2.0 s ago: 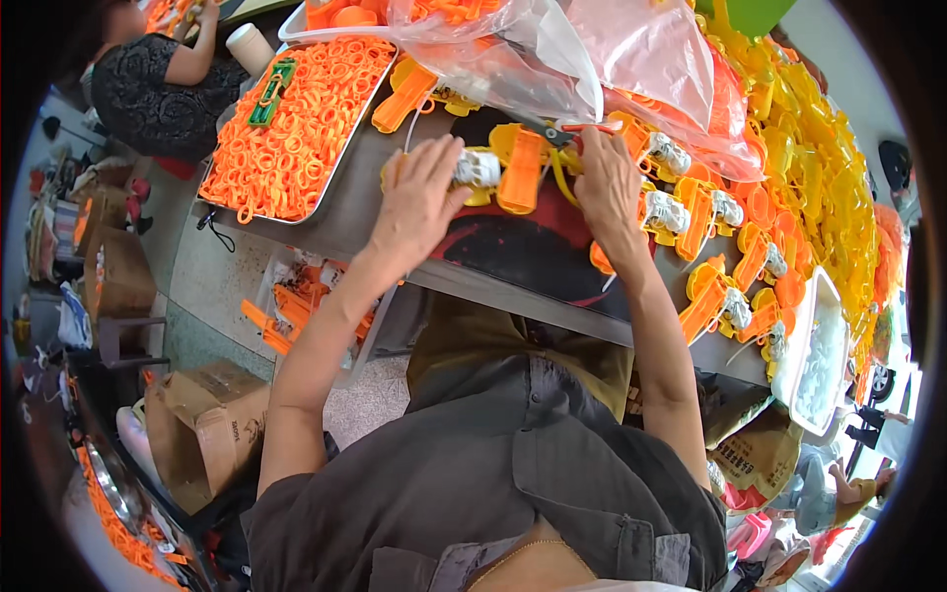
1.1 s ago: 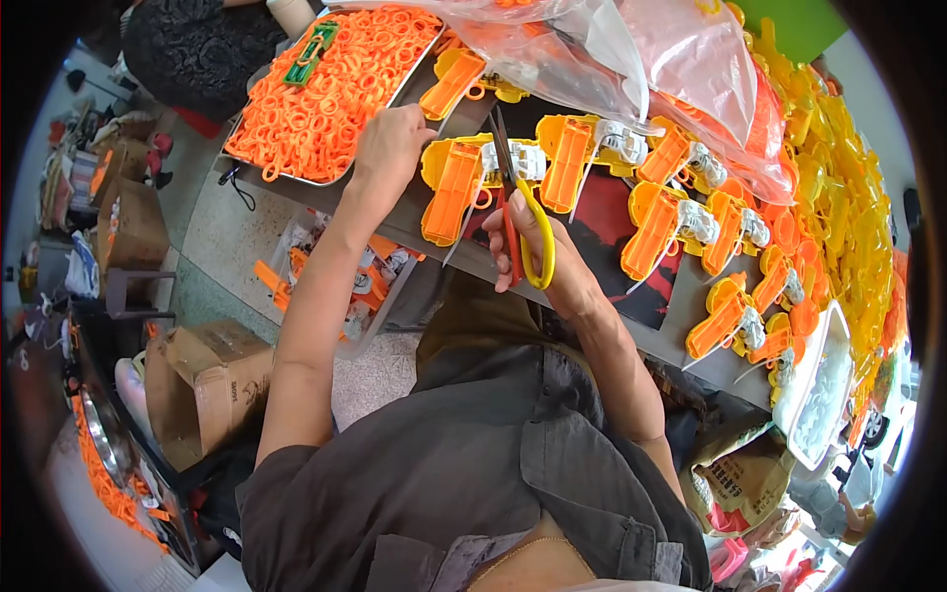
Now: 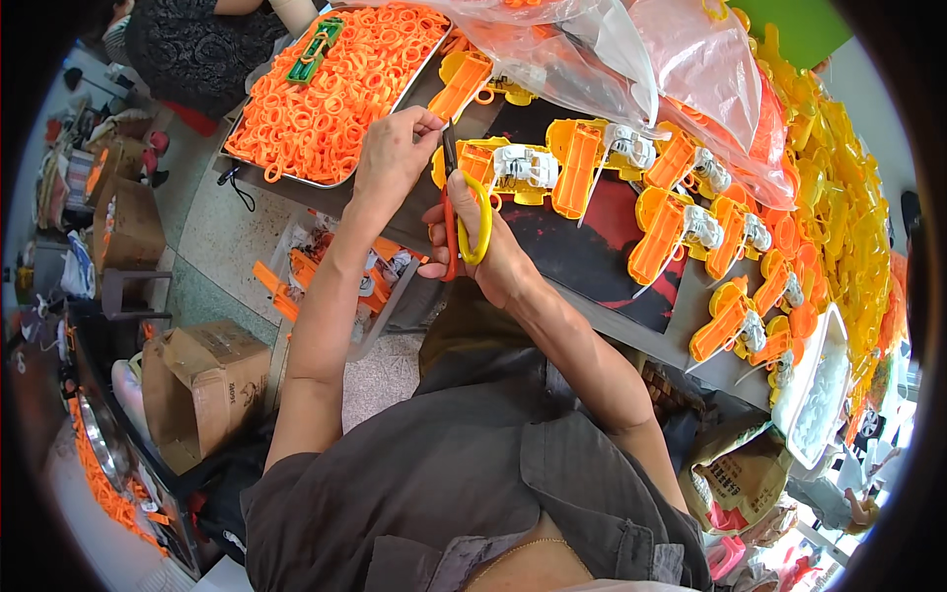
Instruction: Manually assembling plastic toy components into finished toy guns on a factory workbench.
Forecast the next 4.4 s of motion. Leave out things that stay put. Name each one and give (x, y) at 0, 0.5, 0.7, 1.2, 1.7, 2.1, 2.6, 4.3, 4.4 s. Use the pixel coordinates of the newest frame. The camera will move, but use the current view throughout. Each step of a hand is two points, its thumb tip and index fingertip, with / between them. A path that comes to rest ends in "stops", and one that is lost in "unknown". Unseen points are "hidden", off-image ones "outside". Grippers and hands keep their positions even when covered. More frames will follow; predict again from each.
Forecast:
scissors with yellow and red handles: (453, 185) (451, 182) (453, 180) (488, 200) (403, 66) (391, 38) (373, 31) (382, 41) (382, 41)
green battery holder: (315, 50) (315, 50) (315, 50) (315, 50) (315, 50) (329, 46) (287, 28) (735, 302) (729, 299)
left hand: (441, 131)/(434, 125) (445, 131)/(436, 128) (448, 131)/(439, 128) (398, 175)/(396, 173) (352, 288)/(347, 272) (329, 45)/(308, 41) (291, 41)/(271, 40) (658, 250)/(695, 214) (660, 250)/(696, 213)
right hand: (461, 172)/(428, 222) (456, 172)/(427, 219) (461, 170)/(427, 217) (498, 185)/(460, 229) (365, 92)/(377, 113) (358, 58)/(366, 64) (336, 81)/(360, 57) (734, 317)/(756, 298) (726, 317)/(748, 296)

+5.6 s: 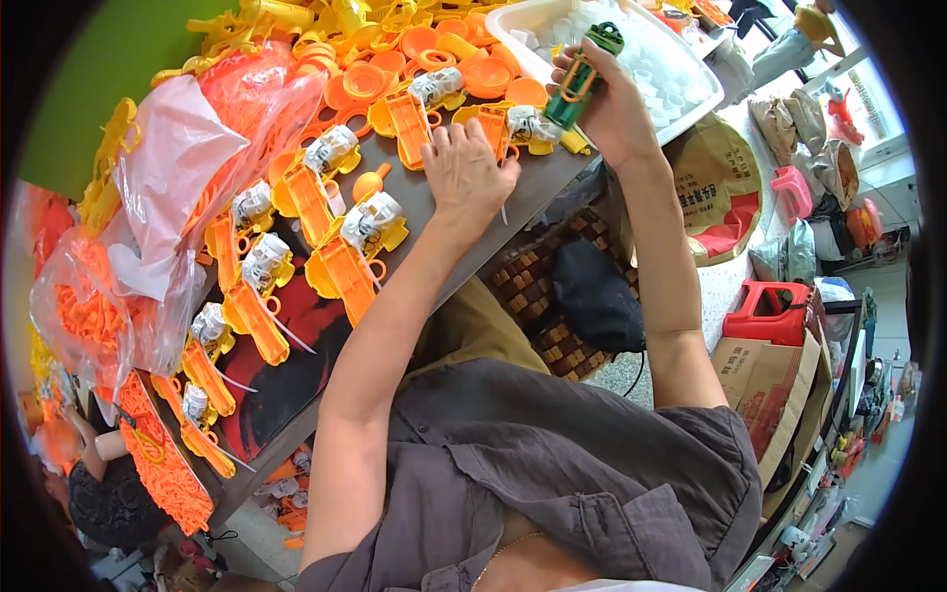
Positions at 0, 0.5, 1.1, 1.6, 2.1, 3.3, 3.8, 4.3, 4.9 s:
green battery holder: (583, 77) (508, 76) (480, 85) (437, 27) (397, 53) (285, 122) (280, 129) (288, 141) (314, 198)
orange and yellow toy gun assembly: (493, 130) (476, 148) (475, 147) (458, 163) stops
orange and yellow toy gun assembly: (311, 188) (311, 188) (311, 188) (311, 188) (311, 188) (308, 183) (307, 185) (287, 207) (287, 207)
left hand: (503, 160)/(472, 129) (484, 175)/(452, 156) (476, 177)/(453, 161) (422, 123)/(378, 120) (429, 125)/(386, 119) (338, 188)/(295, 199) (330, 192)/(300, 199) (343, 242)/(295, 233) (375, 269)/(329, 264)
right hand: (585, 42)/(560, 49) (497, 61)/(496, 62) (459, 77)/(478, 74) (414, 2)/outside (372, 51)/(386, 44) (256, 133)/(273, 118) (252, 141)/(268, 118) (252, 124)/(265, 116) (293, 219)/(300, 189)

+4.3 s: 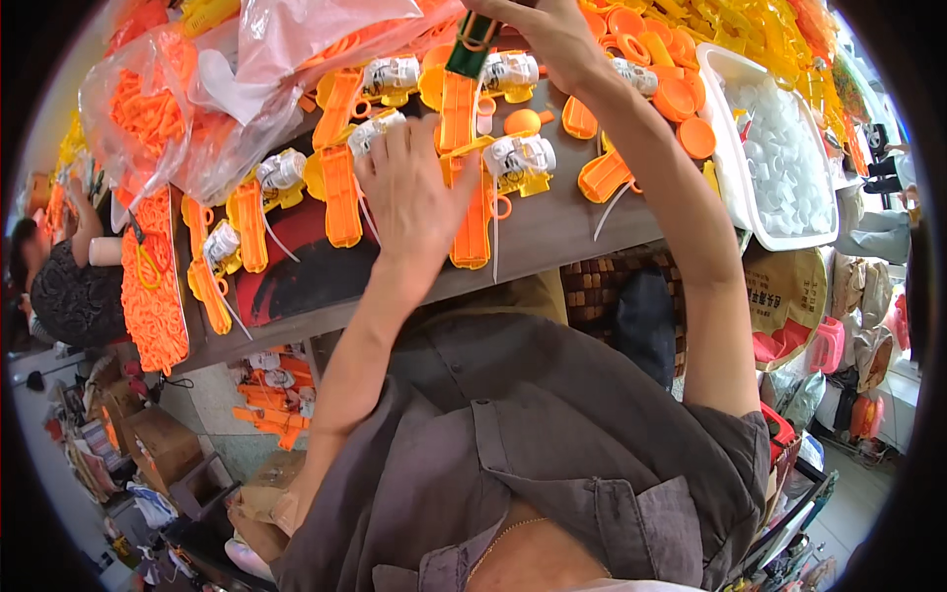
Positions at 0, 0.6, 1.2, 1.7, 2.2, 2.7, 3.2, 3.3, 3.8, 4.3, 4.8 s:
green battery holder: (476, 37) (476, 105) (475, 103) (455, 69) (347, 118) (346, 118) (343, 118) (344, 118) (345, 114) (404, 13) (366, 31)
orange and yellow toy gun assembly: (343, 178) (343, 178) (343, 178) (349, 169) (363, 189) (362, 187) (362, 188) (362, 188) (361, 187) (370, 224) (370, 224)
left hand: (475, 161)/(433, 126) (491, 203)/(450, 174) (482, 206)/(454, 184) (368, 185)/(324, 165) (378, 212)/(341, 201) (378, 213)/(344, 202) (379, 214)/(344, 201) (380, 213)/(345, 201) (376, 212)/(345, 202) (364, 117)/(334, 97) (381, 118)/(346, 103)
right hand: outside (449, 112)/(464, 87) (449, 107)/(466, 87) (430, 60)/(439, 51) (317, 121)/(336, 99) (317, 121)/(339, 99) (312, 117)/(334, 93) (311, 121)/(334, 94) (314, 114)/(336, 93) outside (339, 26)/(362, 14)

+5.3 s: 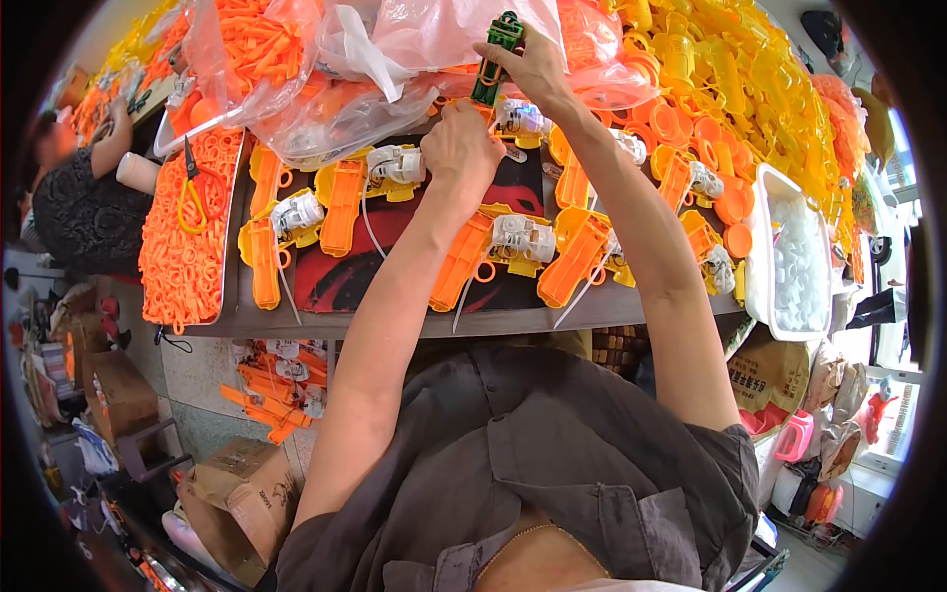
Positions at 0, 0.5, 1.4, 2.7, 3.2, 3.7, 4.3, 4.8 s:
green battery holder: (496, 61) (460, 81) (380, 136) (550, 103) (585, 145) (591, 164) stops
orange trigger ring: hidden hidden hidden (259, 262) (328, 244) (381, 246) (404, 262) (400, 269)
orange and yellow toy gun assembly: (352, 192) (350, 186) (358, 212) (358, 225) (358, 225) (358, 225) (357, 216) (367, 212)
orange and yellow toy gun assembly: (481, 120) (463, 138) stops
left hand: (491, 139)/(462, 118) (374, 190)/(359, 170) (371, 232)/(344, 211) (254, 268)/(257, 254) (324, 259)/(329, 253) (378, 266)/(385, 257) (377, 239)/(352, 229) (366, 199)/(359, 186)
right hand: (473, 49)/(494, 44) (450, 61)/(455, 52) (364, 110)/(370, 109) (541, 122)/(556, 97) (577, 149)/(581, 112) (397, 282)/(390, 256) (410, 287)/(408, 277) (412, 289)/(408, 280)

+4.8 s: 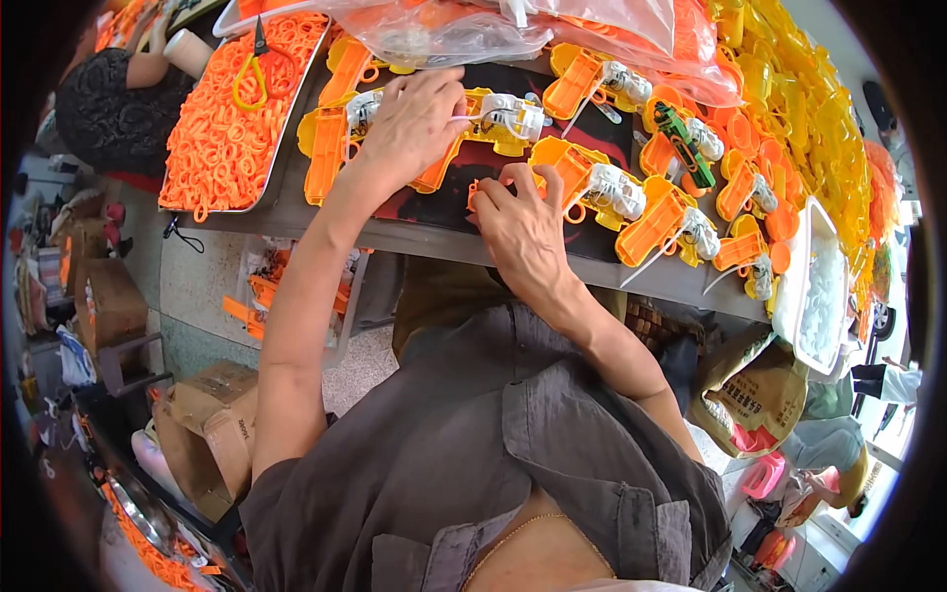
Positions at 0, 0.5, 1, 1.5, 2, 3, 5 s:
orange trigger ring: (475, 194) (477, 154) (474, 156) (470, 159) (466, 162) (445, 157) (458, 159)
left hand: (458, 114)/(454, 98) (455, 133)/(452, 118) (472, 128)/(450, 116) (480, 150)/(464, 139) (481, 124)/(484, 101) (469, 122)/(469, 82) (460, 118)/(465, 83)
right hand: (485, 216)/(483, 206) (485, 176)/(479, 154) (494, 180)/(476, 157) (550, 145)/(543, 119) (517, 155)/(498, 73) (487, 154)/(505, 78) (516, 134)/(495, 88)

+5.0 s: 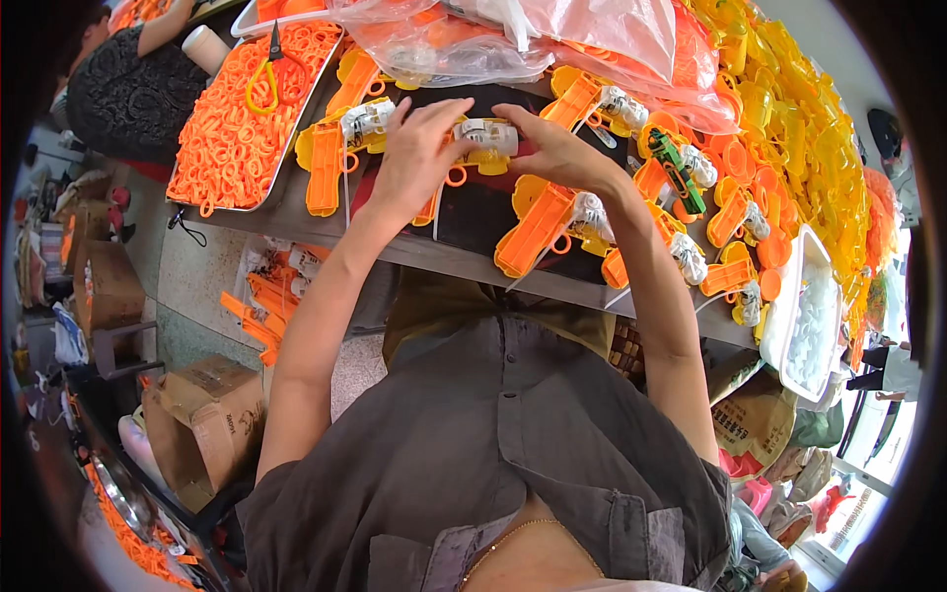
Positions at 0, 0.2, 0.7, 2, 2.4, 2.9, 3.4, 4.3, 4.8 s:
green battery holder: (676, 170) (676, 170) (676, 170) (666, 149) (714, 128) (489, 81) (466, 78) (364, 70) (341, 92)
left hand: (461, 135)/(468, 102) (437, 148)/(436, 137) (471, 158)/(468, 145) (420, 172)/(416, 140) (445, 169)/(421, 134) (451, 177)/(425, 145) (452, 174)/(429, 150) (361, 183)/(318, 148) (360, 181)/(331, 161)
right hand: (515, 154)/(498, 107) (491, 138)/(493, 100) (487, 146)/(494, 115) (671, 153)/(695, 135) (695, 143)/(703, 135) (472, 83)/(482, 65) (447, 93)/(460, 62) (350, 86)/(359, 66) (331, 107)/(342, 84)

